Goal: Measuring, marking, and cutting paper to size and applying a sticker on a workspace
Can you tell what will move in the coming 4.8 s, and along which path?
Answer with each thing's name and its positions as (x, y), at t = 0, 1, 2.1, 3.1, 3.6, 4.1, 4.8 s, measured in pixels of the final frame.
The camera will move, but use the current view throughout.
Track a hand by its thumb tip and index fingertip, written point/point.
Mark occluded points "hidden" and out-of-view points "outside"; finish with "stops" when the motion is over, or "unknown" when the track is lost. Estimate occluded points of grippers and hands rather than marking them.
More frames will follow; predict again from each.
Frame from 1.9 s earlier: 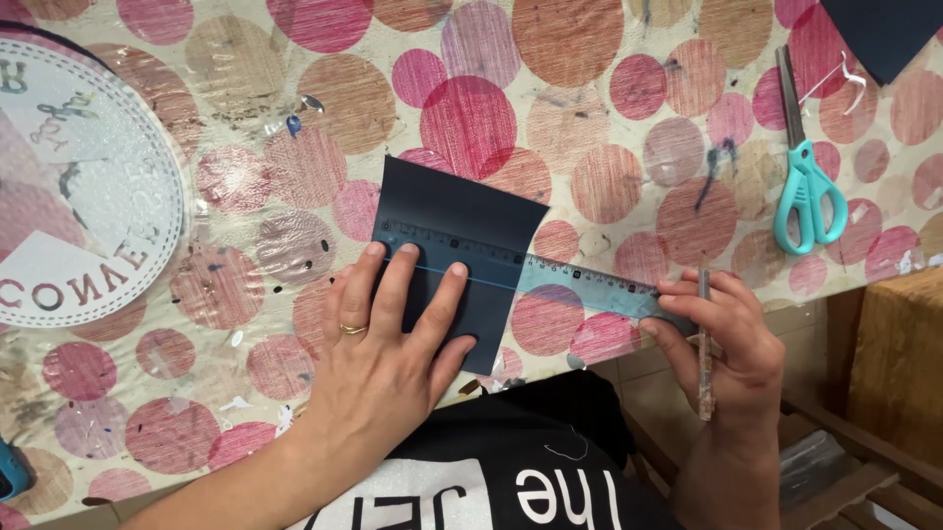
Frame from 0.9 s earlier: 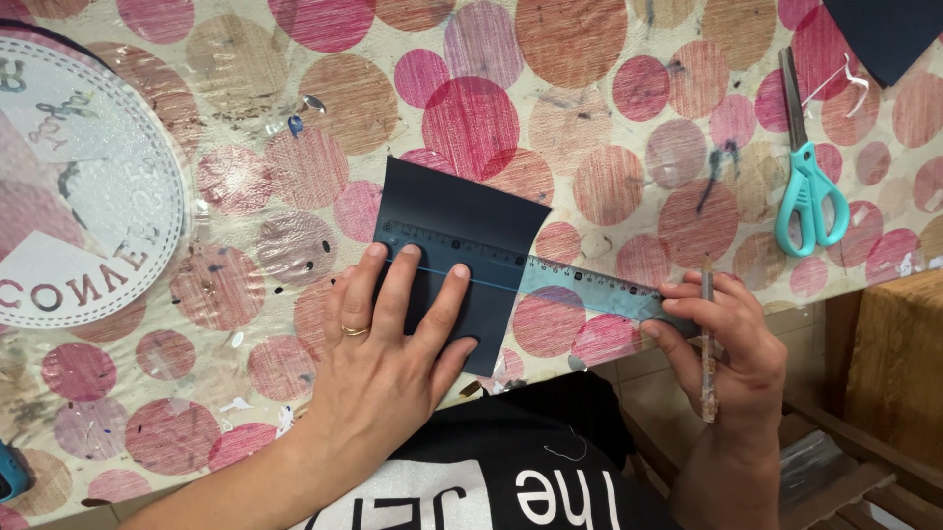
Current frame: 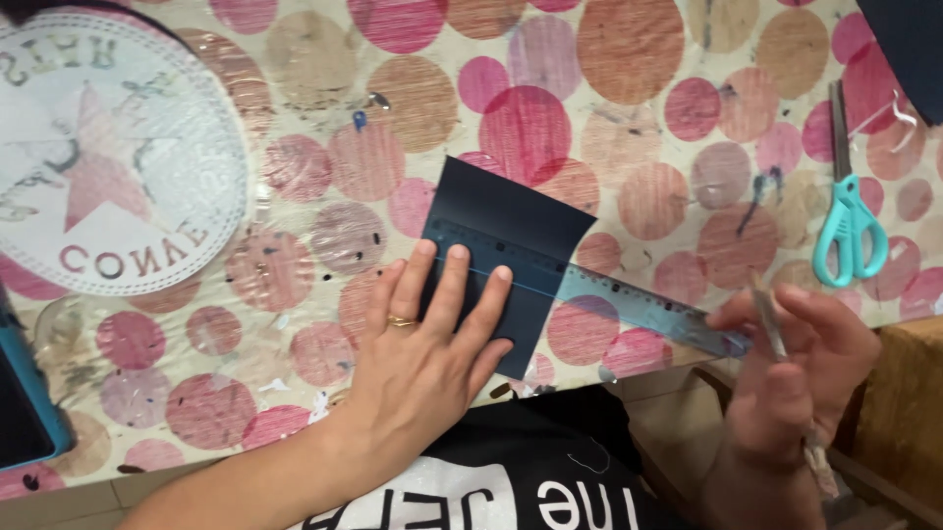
transparent blue ruler: (584, 291) (576, 283) (559, 289) (590, 338) (573, 319) stops
patterned pencil: (781, 361) (531, 236) (697, 355) (752, 394) (747, 374) stops
left hand: (510, 342)/(506, 276) (509, 340)/(503, 268) (503, 351)/(490, 290) (472, 356)/(469, 328) (472, 356)/(482, 302) (463, 356)/(492, 313) (472, 353)/(491, 311)
right hand: (785, 369)/(799, 296) (475, 223)/(484, 224) (614, 367)/(658, 308) (701, 412)/(711, 355) (696, 391)/(705, 334) (696, 378)/(707, 330) (693, 379)/(704, 332)

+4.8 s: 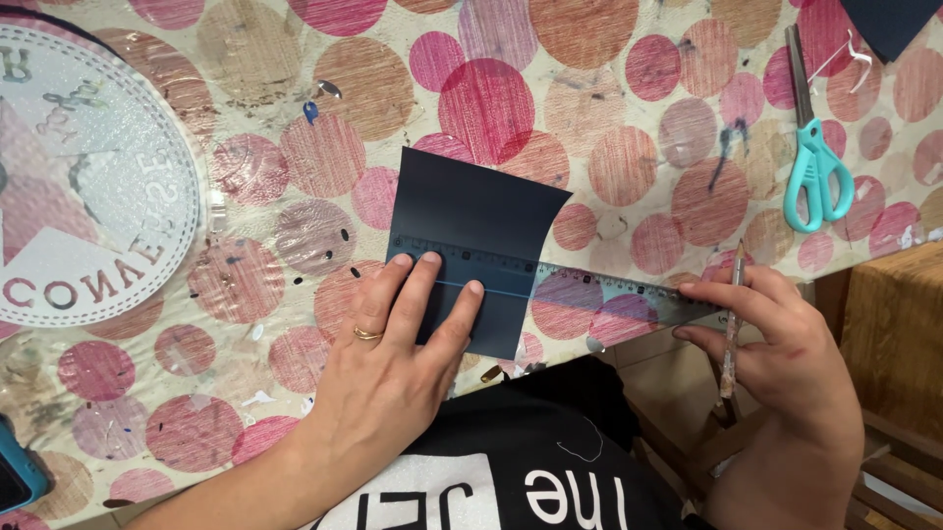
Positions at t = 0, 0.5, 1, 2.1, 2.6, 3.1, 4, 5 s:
transparent blue ruler: (557, 287) (557, 287) (561, 288) (603, 292) (611, 295) (618, 296) (541, 288) (560, 324)
patterned pencil: (732, 321) (733, 321) (740, 324) (499, 242) (498, 242) (496, 245) (691, 327) (720, 365)
left hand: (461, 335)/(475, 290) (461, 334)/(477, 292) (449, 347)/(477, 290) (445, 349)/(478, 284) (445, 348)/(479, 282) (444, 349)/(479, 281) (434, 346)/(462, 306) (480, 386)/(472, 339)
right hand: (683, 335)/(689, 287) (682, 335)/(688, 289) (682, 352)/(692, 288) (444, 229)/(444, 229) (444, 225)/(444, 225) (441, 228)/(443, 230) (618, 351)/(648, 280) (669, 371)/(675, 326)

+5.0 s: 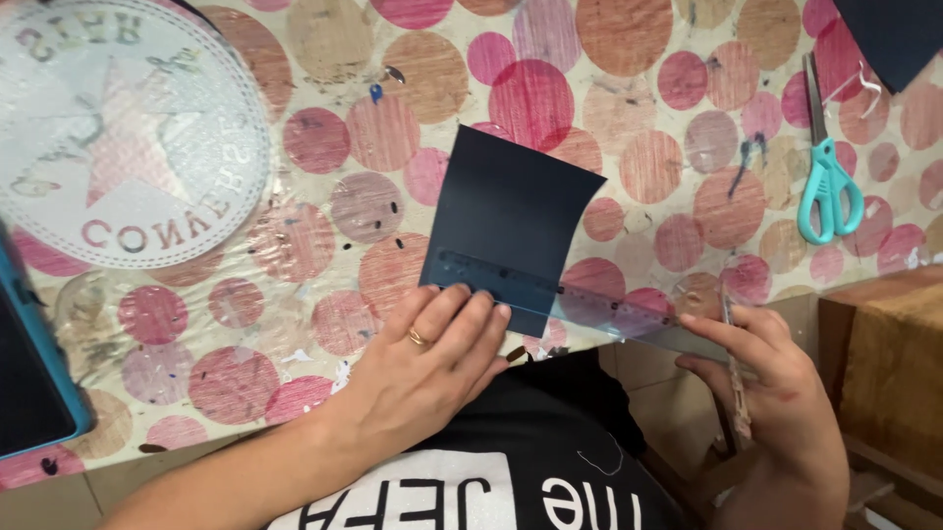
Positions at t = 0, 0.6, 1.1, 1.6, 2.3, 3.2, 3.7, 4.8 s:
transparent blue ruler: (584, 309) (574, 307) (570, 305) (570, 306) (640, 317) (634, 315) (553, 298) (724, 182)
patterned pencil: (734, 361) (722, 357) (717, 353) (720, 355) (532, 244) (523, 245) (585, 235) (769, 364)
small dark navy paper sheet: (508, 228) (508, 228) (508, 228) (508, 228) (508, 228) (508, 228) (508, 228) (521, 194)
left hand: (508, 357)/(504, 310) (513, 356)/(512, 306) (512, 355)/(507, 305) (511, 354)/(508, 305) (499, 346)/(509, 296) (491, 347)/(506, 301) (507, 355)/(509, 305) (557, 390)/(543, 285)
right hand: (683, 367)/(692, 322) (676, 367)/(682, 319) (673, 363)/(676, 319) (669, 372)/(679, 315) (475, 240)/(468, 240) (462, 239)/(458, 239) (554, 227)/(541, 210) (719, 350)/(770, 306)

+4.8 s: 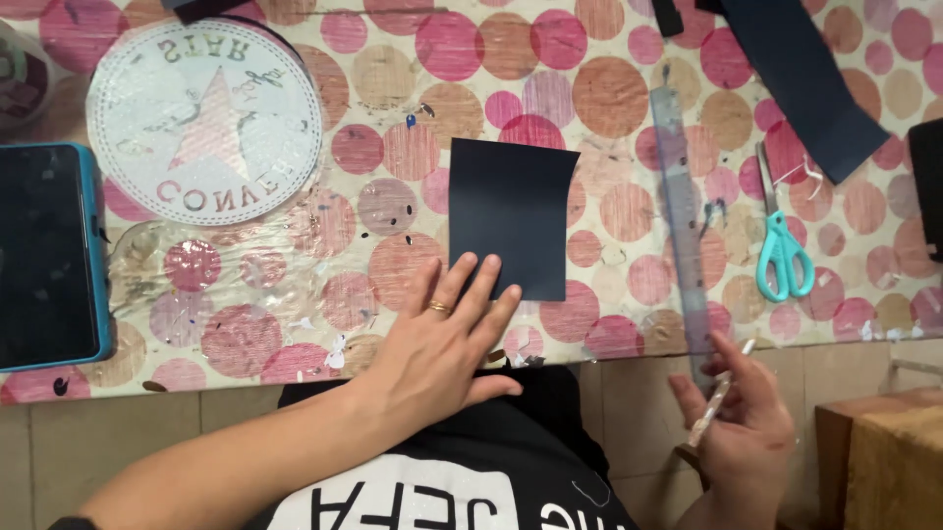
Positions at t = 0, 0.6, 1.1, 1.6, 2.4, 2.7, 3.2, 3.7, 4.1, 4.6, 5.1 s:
transparent blue ruler: (681, 228) (494, 189) (465, 217) (464, 203) (462, 180) (462, 182) stops
patterned pencil: (719, 395) (542, 322) (599, 246) (569, 116) (568, 115) (568, 114) (569, 113) (568, 114) (562, 130) (551, 137) (550, 137)
small dark navy paper sheet: (510, 219) (530, 205) stops
left hand: (521, 391)/(517, 288) (490, 284)/(470, 186) (477, 273)/(481, 195) (469, 272)/(465, 166) stops
right hand: (675, 380)/(720, 340) (500, 325)/(538, 264) (570, 220)/(547, 177) (541, 113)/(540, 113) (539, 117)/(537, 116) (538, 116)/(538, 115) (540, 115)/(537, 115) (537, 115)/(534, 112) (525, 131)/(522, 131) (516, 136)/(511, 135) (514, 136)/(510, 136)

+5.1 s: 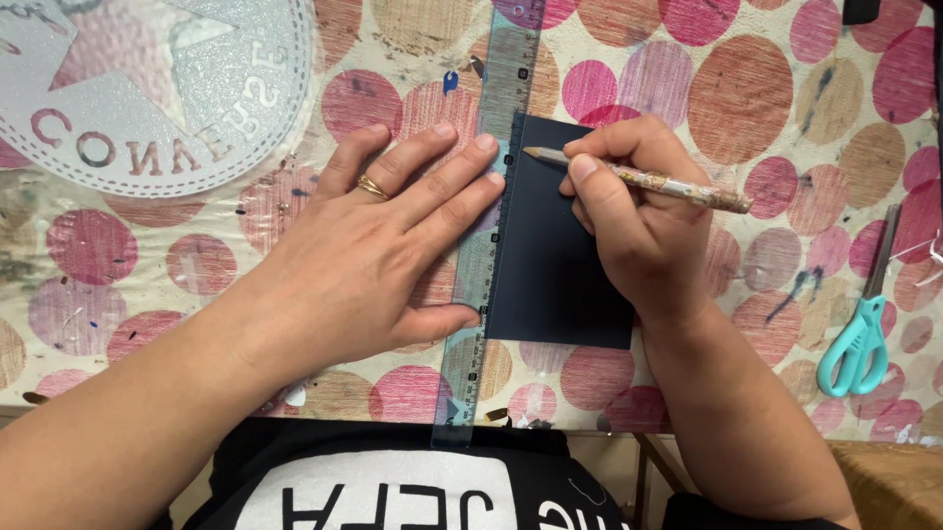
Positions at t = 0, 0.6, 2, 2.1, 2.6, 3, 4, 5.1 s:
transparent blue ruler: (485, 209) (484, 208) (482, 214) (483, 215) (482, 218) (442, 240) (625, 373) (597, 329)
patterned pencil: (637, 177) (638, 177) (614, 240) (603, 255) (627, 224) (618, 411) (855, 422) (797, 383)
left hand: (465, 321)/(494, 180) (466, 322)/(494, 180) (466, 322)/(492, 177) (466, 322)/(492, 178) (472, 322)/(497, 178) (444, 237)/(478, 195) (434, 375)/(488, 353) (440, 350)/(475, 329)
right hand: (583, 158)/(577, 156) (586, 157)/(579, 156) (556, 235)/(543, 254) (540, 255)/(537, 275) (574, 215)/(563, 223) (547, 438)/(566, 419) (778, 409)/(825, 370) (719, 353)/(771, 338)

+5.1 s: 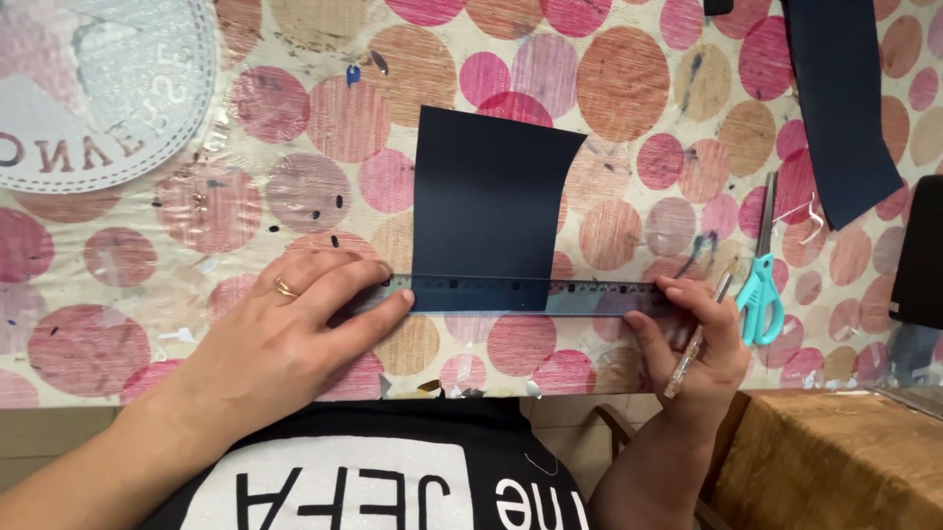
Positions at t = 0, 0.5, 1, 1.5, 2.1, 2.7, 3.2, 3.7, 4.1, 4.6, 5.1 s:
patterned pencil: (698, 331) (699, 337) (703, 334) (701, 338) (700, 338) (593, 338) (517, 273) (577, 283) (641, 292) (651, 286) (644, 284)
left hand: (368, 322)/(400, 300) (381, 335)/(409, 298) (386, 334)/(412, 299) (382, 329)/(413, 302) (381, 330)/(412, 299) (388, 332)/(414, 303) (405, 354)/(435, 304) (401, 337)/(445, 298) (393, 334)/(447, 294) (397, 340)/(448, 295) (391, 347)/(446, 295)
right hand: (635, 313)/(675, 294) (633, 312)/(678, 295) (633, 316)/(678, 300) (634, 314)/(679, 297) (635, 314)/(680, 299) (542, 319)/(534, 310) (475, 277)/(465, 271) (532, 278)/(522, 280) (599, 280)/(587, 286) (608, 275)/(593, 275) (602, 274)/(589, 277)

